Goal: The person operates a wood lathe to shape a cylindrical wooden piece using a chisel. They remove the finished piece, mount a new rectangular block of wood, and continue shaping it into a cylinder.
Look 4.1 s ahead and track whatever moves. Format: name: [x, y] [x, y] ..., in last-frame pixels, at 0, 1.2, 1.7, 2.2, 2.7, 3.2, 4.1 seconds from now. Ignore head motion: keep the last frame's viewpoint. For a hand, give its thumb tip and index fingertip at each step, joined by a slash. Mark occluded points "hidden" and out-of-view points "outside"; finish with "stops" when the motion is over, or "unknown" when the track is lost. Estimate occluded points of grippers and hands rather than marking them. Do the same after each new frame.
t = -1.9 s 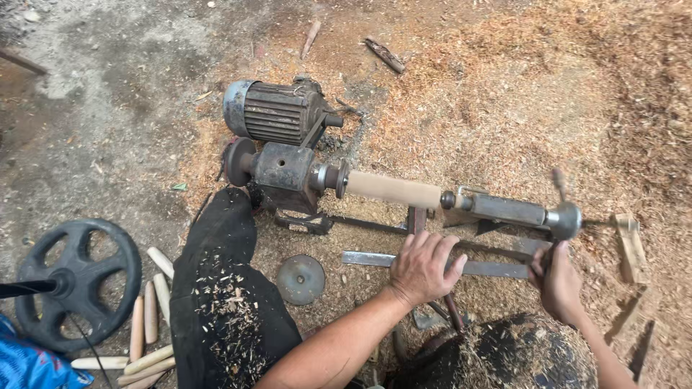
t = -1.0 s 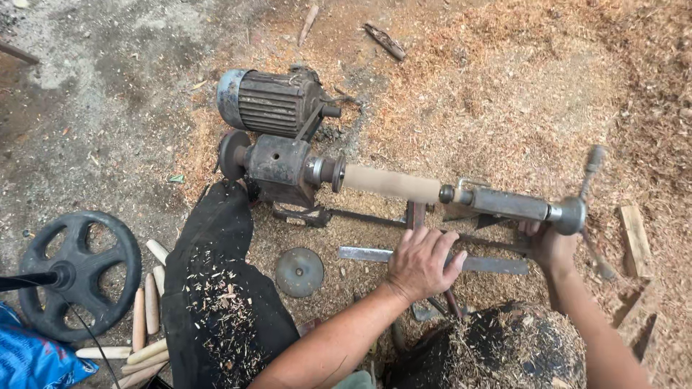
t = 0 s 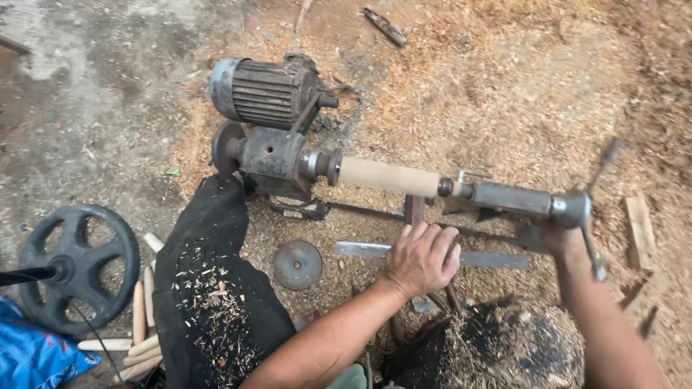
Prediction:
tailstock handwheel with handles: [574, 209] [569, 211] [573, 213] [571, 217] [571, 220] [572, 216] [594, 261]
metal tool rest bar: [431, 255] [426, 261] [428, 265] [434, 259] [427, 281] [428, 276] [420, 285]
left hand: [453, 246]/[449, 231] [456, 251]/[449, 235] [458, 255]/[450, 236] [456, 255]/[447, 240] [461, 254]/[452, 238] [458, 258]/[448, 242] [450, 285]/[445, 278]
right hand: [561, 183]/[543, 203] [571, 206]/[546, 229] [610, 212]/[614, 214] [517, 182]/[523, 193] [605, 240]/[579, 240] [569, 130]/[572, 143] [509, 281]/[520, 291]

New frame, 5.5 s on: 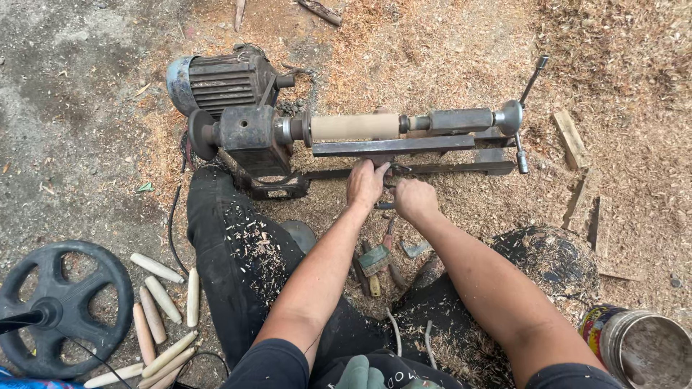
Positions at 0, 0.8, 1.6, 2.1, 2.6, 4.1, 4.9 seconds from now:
wood-handled chisel: hidden hidden [450, 197] [378, 202] [374, 199] [331, 198] [339, 193]
left hand: [388, 165]/[375, 170] [385, 166]/[371, 177] [375, 187]/[371, 199] [372, 162]/[389, 178] [371, 155]/[386, 169] [322, 152]/[338, 166] [327, 148]/[344, 162]
right hand: [391, 191]/[404, 194] [382, 198]/[387, 181] [441, 175]/[438, 183] [381, 169]/[371, 186] [376, 165]/[364, 175] [326, 159]/[315, 168] [334, 158]/[324, 175]

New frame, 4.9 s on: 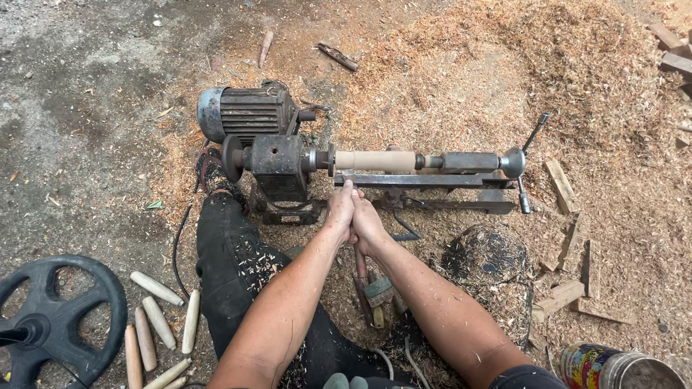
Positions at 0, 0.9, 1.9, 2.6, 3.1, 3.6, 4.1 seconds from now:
wood-handled chisel: [355, 225] [390, 226] [391, 230] [387, 229] [391, 228] [396, 227] [399, 228]
left hand: [346, 182]/[360, 196] [379, 186]/[393, 199] [382, 189]/[395, 203] [376, 188]/[390, 201] [382, 186]/[396, 201] [384, 186]/[399, 198] [388, 187]/[402, 200]
right hand: [355, 191]/[343, 207] [390, 198]/[378, 208] [393, 198]/[382, 212] [386, 197]/[374, 212] [392, 199]/[382, 212] [393, 194]/[384, 208] [398, 196]/[388, 211]

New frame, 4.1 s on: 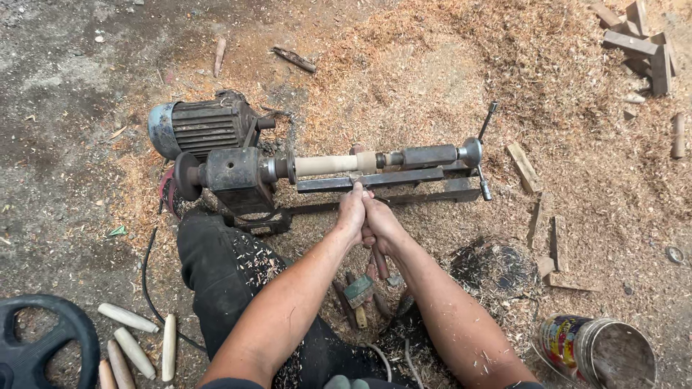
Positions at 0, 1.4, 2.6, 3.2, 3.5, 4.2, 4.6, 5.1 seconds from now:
wood-handled chisel: [370, 224] [381, 223] [388, 222] [387, 220] [384, 220] [355, 223] [358, 224] [383, 221]
left hand: [355, 183]/[370, 195] [365, 181]/[381, 193] [373, 179]/[388, 190] [372, 176]/[387, 191] [368, 178]/[383, 192] [341, 183]/[356, 196] [347, 182]/[361, 195] [368, 182]/[385, 196]
right hand: [364, 192]/[355, 208] [374, 189]/[368, 209] [382, 188]/[378, 208] [380, 186]/[377, 204] [376, 187]/[372, 201] [350, 192]/[342, 207] [358, 193]/[347, 210] [376, 189]/[372, 204]

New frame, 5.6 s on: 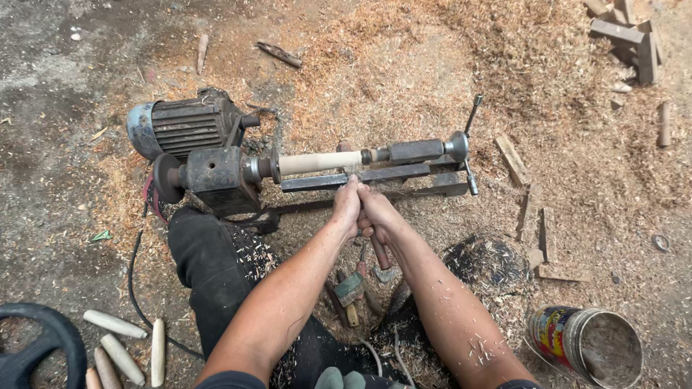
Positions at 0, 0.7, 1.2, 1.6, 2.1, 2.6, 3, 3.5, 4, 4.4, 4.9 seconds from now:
wood-handled chisel: [368, 218] [378, 220] [382, 220] [376, 219] [355, 224] [340, 228] [326, 228] [312, 231] [307, 230] [298, 232] [293, 232]
left hand: [352, 178]/[368, 193] [361, 178]/[378, 192] [361, 180]/[379, 192] [358, 178]/[372, 194] [342, 182]/[357, 197] [326, 184]/[343, 200] [314, 186]/[329, 198] [304, 185]/[319, 201] [298, 184]/[313, 199] [286, 186]/[303, 200] [289, 187]/[301, 202]
right hand: [362, 188]/[359, 208] [367, 186]/[370, 207] [370, 188]/[374, 206] [366, 188]/[363, 205] [351, 191]/[345, 212] [336, 194]/[327, 215] [323, 196]/[312, 215] [312, 196]/[301, 214] [306, 195]/[294, 213] [295, 197]/[286, 216] [292, 197]/[281, 213]

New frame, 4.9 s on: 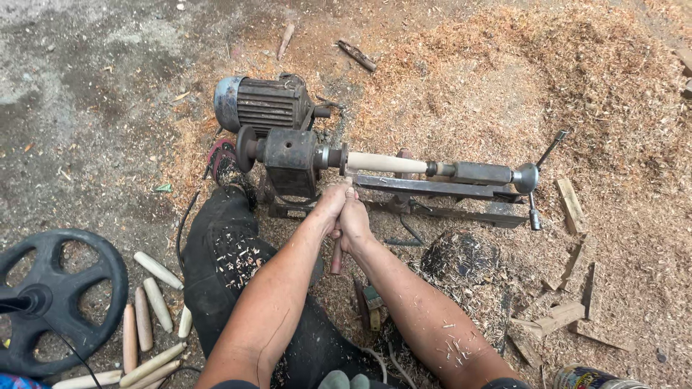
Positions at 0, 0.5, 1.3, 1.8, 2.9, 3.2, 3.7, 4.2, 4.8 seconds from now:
wood-handled chisel: [343, 221] [349, 223] [341, 220] [355, 223] [394, 229] [410, 232] [435, 234] [419, 231] [396, 228]
left hand: [347, 178]/[355, 195] [354, 180]/[363, 197] [347, 176]/[355, 193] [358, 180]/[367, 195] [391, 184]/[402, 202] [406, 186]/[418, 205] [421, 190]/[435, 208] [412, 188]/[424, 206] [388, 185]/[401, 202]
right hand: [350, 188]/[336, 201] [358, 189]/[338, 202] [352, 189]/[334, 202] [364, 191]/[351, 203] [400, 198]/[385, 210] [414, 201]/[404, 215] [430, 200]/[430, 219] [421, 198]/[413, 214] [398, 196]/[388, 212]

